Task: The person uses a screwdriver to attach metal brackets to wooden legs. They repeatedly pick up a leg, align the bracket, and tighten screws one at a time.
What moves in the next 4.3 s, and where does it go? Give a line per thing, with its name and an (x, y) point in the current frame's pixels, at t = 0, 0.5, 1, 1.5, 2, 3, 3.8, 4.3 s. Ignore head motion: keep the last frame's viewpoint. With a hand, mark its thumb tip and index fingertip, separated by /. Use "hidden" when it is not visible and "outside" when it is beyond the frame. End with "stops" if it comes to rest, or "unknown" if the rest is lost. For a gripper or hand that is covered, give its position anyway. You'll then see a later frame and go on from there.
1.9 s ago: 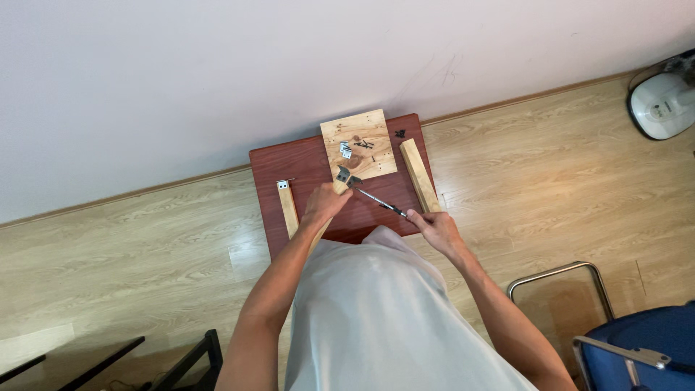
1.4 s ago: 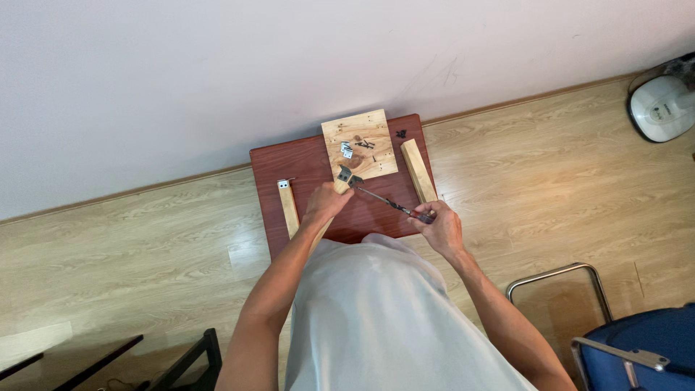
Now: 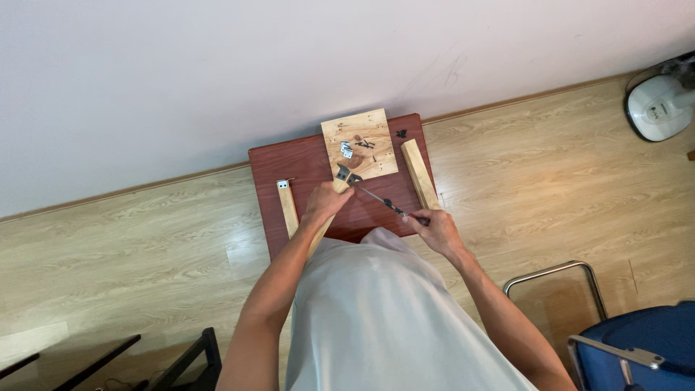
long screwdriver with dark handle: (395, 209) (396, 205) (405, 193) (385, 180) (379, 178) (389, 134) (384, 140) (385, 151)
wooden leg with metal bracket: (324, 219) (324, 220) (324, 219) (330, 219) (331, 219) (341, 221) (339, 227) (336, 226)
metal angle bracket: (354, 179) (354, 177) (354, 171) (359, 172) (360, 174) (348, 169) (341, 176) (339, 175)
left hand: (354, 190)/(342, 194) (354, 188)/(342, 195) (353, 183)/(340, 190) (357, 182)/(347, 185) (358, 185)/(344, 188) (351, 174)/(343, 195) (345, 180)/(342, 203) (343, 179)/(340, 195)
right hand: (405, 221)/(411, 220) (407, 221)/(413, 215) (412, 214)/(410, 212) (367, 180)/(370, 187) (361, 180)/(363, 186) (377, 145)/(379, 144) (377, 153)/(382, 152) (380, 161)/(382, 158)

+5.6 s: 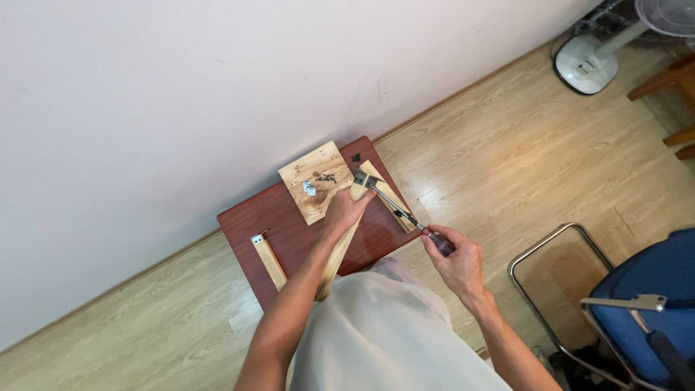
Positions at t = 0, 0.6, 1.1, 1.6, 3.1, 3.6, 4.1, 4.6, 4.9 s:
long screwdriver with dark handle: (412, 219) (406, 228) (399, 229) (401, 226) (396, 227) (394, 230) (394, 229) (397, 222) (397, 197)
wooden leg with metal bracket: (343, 237) (330, 224) (326, 224) (327, 221) (324, 223) (324, 224) (325, 225) (327, 232) (334, 229)
left hand: (375, 193)/(366, 192) (366, 200)/(350, 199) (361, 203)/(344, 202) (361, 200)/(344, 198) (358, 202)/(343, 201) (359, 202)/(343, 201) (359, 202)/(345, 200) (360, 199)/(346, 201) (367, 197)/(353, 199)
right hand: (425, 238)/(429, 227) (418, 240)/(418, 248) (408, 246)/(414, 237) (415, 234)/(409, 250) (407, 245)/(417, 245) (404, 244)/(413, 249) (402, 246)/(412, 247) (403, 244)/(408, 242) (387, 212)/(389, 214)

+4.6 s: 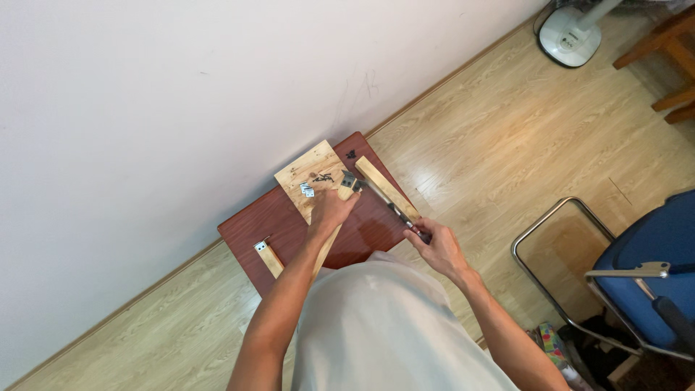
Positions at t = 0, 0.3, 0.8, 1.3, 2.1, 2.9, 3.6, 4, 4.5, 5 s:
long screwdriver with dark handle: (400, 214) (396, 188) (377, 175) (385, 174) (356, 161) (344, 179) (334, 169) (337, 168) (367, 194) (369, 187)
wooden leg with metal bracket: (330, 231) (337, 227) (342, 218) (342, 229) (342, 259) (348, 258) (346, 273) (346, 274) (335, 249) (319, 224)
metal angle bracket: (358, 185) (369, 182) (372, 178) (366, 185) (337, 202) (335, 201) (332, 178) (328, 181) (328, 181) hidden
left hand: (359, 195)/(346, 198) (366, 192)/(352, 195) (370, 190)/(353, 195) (366, 194)/(351, 198) (342, 208)/(341, 228) (339, 206)/(342, 228) (333, 224)/(340, 251) (331, 226)/(340, 251) (311, 207)/(328, 213) (315, 171)/(312, 172)
right hand: (407, 235)/(412, 232) (388, 204)/(390, 206) (371, 183)/(379, 193) (375, 189)/(380, 186) (358, 172)/(359, 170) (344, 196)/(344, 193) (336, 180)/(339, 177) (337, 180)/(343, 179) (374, 208)/(372, 204) (382, 195)/(380, 192)

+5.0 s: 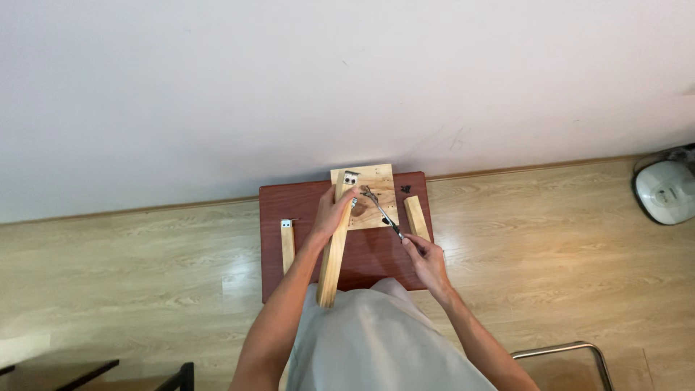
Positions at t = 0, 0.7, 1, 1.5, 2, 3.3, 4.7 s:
long screwdriver with dark handle: (395, 228) (407, 234) (412, 235) (418, 239) (413, 240) (415, 241) (408, 242)
left hand: (356, 189)/(352, 190) (373, 200)/(356, 197) (378, 199)/(361, 198) (382, 203)/(368, 200) (380, 205)/(367, 199) (377, 207)/(366, 203) (374, 211)/(361, 205)
right hand: (405, 242)/(403, 238) (418, 252)/(419, 252) (422, 252)/(423, 252) (434, 247)/(420, 262) (424, 255)/(418, 268) (429, 255)/(418, 266) (419, 260)/(424, 260)

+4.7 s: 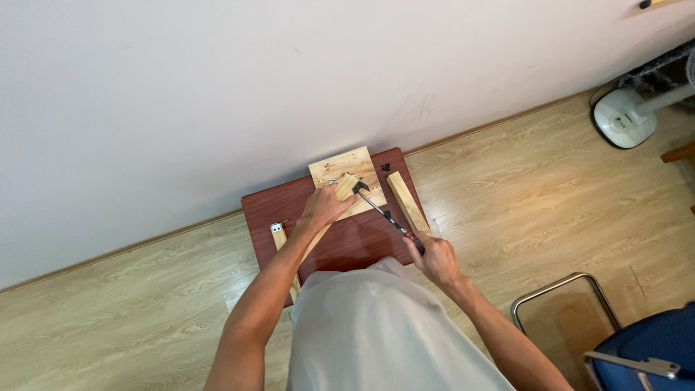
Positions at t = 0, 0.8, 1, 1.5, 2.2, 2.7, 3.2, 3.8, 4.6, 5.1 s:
right hand: (408, 238)/(412, 237) (413, 234)/(403, 245) (406, 237)/(405, 248) (422, 224)/(407, 221) (414, 236)/(421, 230) (422, 228)/(404, 236) (409, 234)/(415, 230) (413, 232)/(399, 244) (416, 225)/(409, 221) (409, 229)/(408, 243)

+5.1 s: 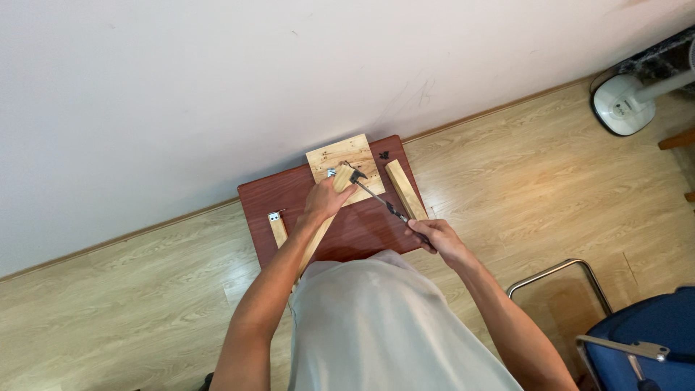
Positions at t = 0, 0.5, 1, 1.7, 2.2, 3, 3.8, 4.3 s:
long screwdriver with dark handle: (397, 214) (396, 215) (396, 215) (409, 211) (378, 193) (373, 190) (368, 181) (369, 181)
wooden leg with metal bracket: (321, 225) (322, 227) (322, 230) (322, 229) (328, 227) (327, 234) (340, 232) (347, 234)
left hand: (356, 189)/(341, 189) (355, 192)/(340, 192) (357, 194)/(338, 194) (354, 188)/(339, 192) (359, 190)/(342, 189) (353, 196)/(337, 193) (352, 192)/(338, 200) (352, 192)/(339, 202)
right hand: (408, 221)/(406, 234) (409, 223)/(412, 230) (408, 226)/(414, 227) (398, 218)/(398, 216) (364, 185)/(364, 193) (357, 188)/(358, 194) (352, 188)/(355, 188) (354, 189)/(357, 189)

